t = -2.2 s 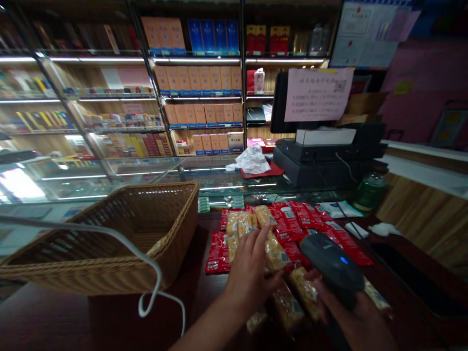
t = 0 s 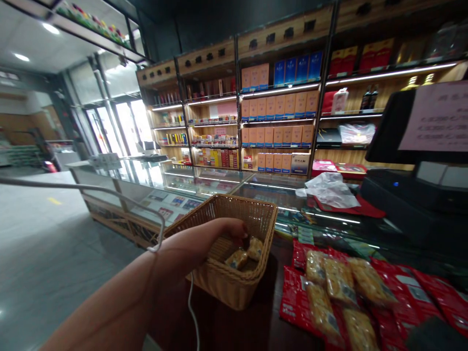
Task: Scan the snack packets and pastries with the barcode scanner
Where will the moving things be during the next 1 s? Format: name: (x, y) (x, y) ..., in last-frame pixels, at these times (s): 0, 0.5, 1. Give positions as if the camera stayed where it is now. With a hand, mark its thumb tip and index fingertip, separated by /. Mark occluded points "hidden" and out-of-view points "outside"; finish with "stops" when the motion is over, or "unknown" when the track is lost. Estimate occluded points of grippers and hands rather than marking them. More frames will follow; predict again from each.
yellow pastry in clear wrapper: (339, 280) (339, 280) (365, 286)
left hand: (254, 232)/(253, 230) (329, 273)/(337, 247) (368, 318)/(371, 241)

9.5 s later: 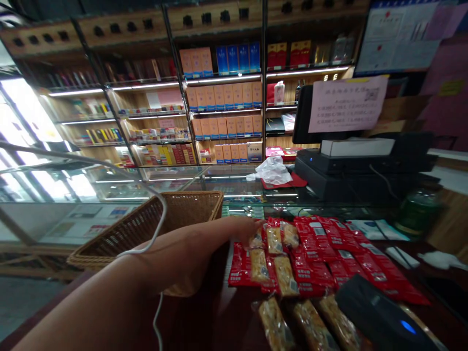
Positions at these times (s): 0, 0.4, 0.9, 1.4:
black handheld barcode scanner: hidden hidden (339, 276) (338, 287)
yellow pastry in clear wrapper: (255, 237) (266, 245) (261, 271) (254, 306)
left hand: (246, 250)/(267, 222) (258, 231)/(264, 222) (252, 282)/(248, 252) (249, 321)/(241, 267)

